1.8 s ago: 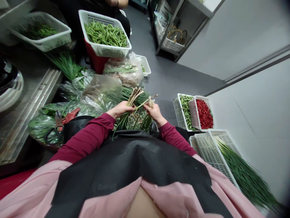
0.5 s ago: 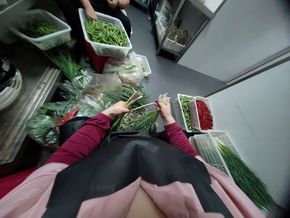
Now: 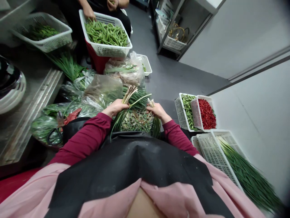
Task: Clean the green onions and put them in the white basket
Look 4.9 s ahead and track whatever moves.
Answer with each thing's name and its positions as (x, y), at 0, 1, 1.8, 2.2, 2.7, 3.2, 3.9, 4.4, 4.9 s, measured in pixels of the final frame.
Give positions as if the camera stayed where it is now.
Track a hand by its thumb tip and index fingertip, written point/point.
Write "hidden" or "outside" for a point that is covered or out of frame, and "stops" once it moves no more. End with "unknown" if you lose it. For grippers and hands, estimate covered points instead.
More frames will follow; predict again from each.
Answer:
bunch of unpeeled green onions: (124, 105) (129, 108) (131, 107) (127, 107) (123, 105) (127, 107) (128, 108) (121, 104) (131, 105)
bunch of peeled green onions: (155, 115) (143, 115) (145, 114) (155, 114) (167, 113) (152, 110) (145, 115) stops
left hand: (129, 107)/(129, 106) (136, 99)/(140, 102) (140, 110)/(138, 106) (137, 109)/(134, 108) (132, 108)/(128, 106) (135, 102)/(137, 103) (137, 106)/(136, 104) (128, 97)/(127, 98) (139, 108)/(137, 106)
right hand: (144, 108)/(147, 106) (133, 109)/(136, 106) (138, 107)/(138, 106) (154, 100)/(156, 100) (161, 107)/(161, 104) (155, 93)/(153, 99) (137, 107)/(138, 108) (139, 107)/(142, 108) (140, 109)/(140, 106)

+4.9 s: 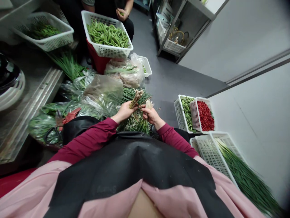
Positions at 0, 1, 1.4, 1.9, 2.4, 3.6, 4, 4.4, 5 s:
bunch of unpeeled green onions: (132, 106) (125, 107) (126, 108) (123, 107) (127, 108) (123, 106) (129, 108) (128, 109) (131, 108)
bunch of peeled green onions: (147, 116) (153, 117) (152, 113) (158, 116) (154, 112) (168, 111) (149, 113) (141, 115) (144, 114)
left hand: (140, 108)/(138, 107) (134, 106)/(132, 106) (136, 108)/(133, 108) (133, 107)/(130, 106) (134, 101)/(136, 102) (131, 109)/(130, 107) (137, 112)/(136, 110) (136, 102)/(139, 103) (140, 111)/(138, 109)
right hand: (141, 109)/(141, 107) (145, 111)/(146, 110) (149, 101)/(150, 102) (150, 109)/(150, 106) (153, 96)/(154, 99) (172, 96)/(173, 97) (145, 101)/(145, 103) (133, 108)/(134, 106) (137, 106)/(140, 107)

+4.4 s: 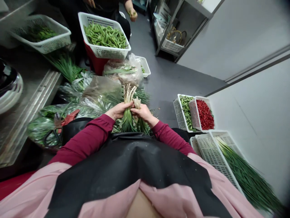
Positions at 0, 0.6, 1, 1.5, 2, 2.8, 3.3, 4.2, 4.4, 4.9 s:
bunch of unpeeled green onions: (127, 109) (131, 109) (127, 109) (125, 109) (120, 107) (126, 109) (129, 109) (114, 102) (133, 108) (134, 108)
bunch of peeled green onions: (140, 116) (144, 114) (159, 110) (165, 113) (161, 114) (151, 112) (143, 114) (160, 114) (151, 114) (146, 114)
left hand: (135, 102)/(138, 103) (139, 111)/(137, 109) (136, 112)/(133, 111) (131, 113)/(130, 112) (128, 110)/(126, 109) (135, 103)/(136, 104) (137, 103)/(140, 102) (121, 95)/(121, 94) (140, 109)/(139, 106) (139, 109)/(139, 108)
right hand: (132, 109)/(133, 106) (136, 107)/(139, 107) (158, 96)/(160, 96) (164, 100)/(166, 98) (156, 102)/(157, 101) (151, 98)/(152, 100) (135, 106)/(136, 105) (162, 100)/(163, 101) (149, 102)/(149, 102) (141, 105)/(141, 105)

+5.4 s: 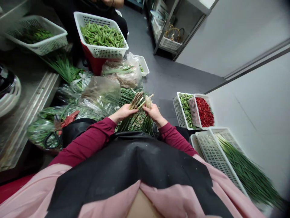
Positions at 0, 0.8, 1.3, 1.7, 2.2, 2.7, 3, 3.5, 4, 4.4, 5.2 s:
bunch of unpeeled green onions: (131, 110) (129, 110) (127, 109) (128, 109) (131, 109) (128, 109) (131, 109) (125, 109) (128, 109) (126, 109) (124, 109)
bunch of peeled green onions: (148, 114) (150, 114) (139, 116) (141, 115) (143, 116) (157, 114) (147, 117) (167, 111) (146, 116) (155, 113) (158, 116)
left hand: (140, 111)/(138, 110) (138, 113)/(135, 112) (135, 100)/(137, 102) (136, 103)/(138, 104) (139, 113)/(136, 112) (136, 114)/(133, 113) (138, 115)/(136, 113) (133, 115)/(131, 114) (137, 113)/(135, 114) (134, 113)/(133, 114) (132, 116)/(130, 115)
right hand: (142, 107)/(145, 108) (144, 105)/(145, 103) (131, 110)/(133, 108) (135, 107)/(136, 106) (137, 110)/(140, 111) (154, 104)/(155, 103) (138, 111)/(141, 114) (170, 96)/(169, 99) (140, 109)/(141, 111) (152, 103)/(153, 105) (151, 110)/(153, 108)

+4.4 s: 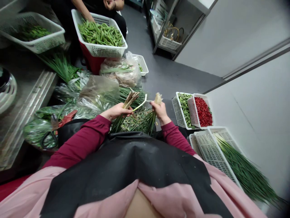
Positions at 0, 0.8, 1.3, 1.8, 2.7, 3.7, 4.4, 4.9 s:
bunch of peeled green onions: (154, 113) (157, 116) (158, 114) (156, 114) (154, 112) (145, 116) (143, 115) (152, 111)
left hand: (133, 112)/(132, 114) (131, 115)/(128, 115) (128, 116)/(127, 116) (129, 113)/(127, 112) (135, 106)/(135, 108) (135, 107)/(137, 106) (139, 111)/(136, 108) (138, 113)/(135, 111)
right hand: (151, 103)/(152, 105) (150, 110)/(152, 108) (149, 109)/(149, 109) unknown

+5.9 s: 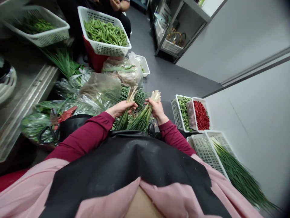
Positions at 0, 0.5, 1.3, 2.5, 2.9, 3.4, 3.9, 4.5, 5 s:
bunch of unpeeled green onions: (126, 109) (130, 109) (129, 109) (120, 106) (123, 106) (127, 109) (131, 110) (129, 110) (131, 108)
bunch of peeled green onions: (148, 111) (140, 114) (147, 114) (166, 109) (151, 114) (150, 113) (141, 115) (147, 114) (146, 115)
left hand: (137, 103)/(137, 107) (136, 100)/(140, 105) (139, 110)/(138, 109) (124, 109)/(124, 108) (132, 109)/(129, 109) (136, 102)/(140, 104) (137, 102)/(142, 109) (139, 109)/(138, 109) (140, 110)/(137, 109)
right hand: (147, 98)/(147, 100) (132, 108)/(133, 106) (143, 105)/(144, 106) (172, 96)/(174, 99) (144, 104)/(145, 102) (147, 101)/(147, 104) (133, 109)/(134, 107) (144, 104)/(144, 104) (140, 108)/(142, 111)

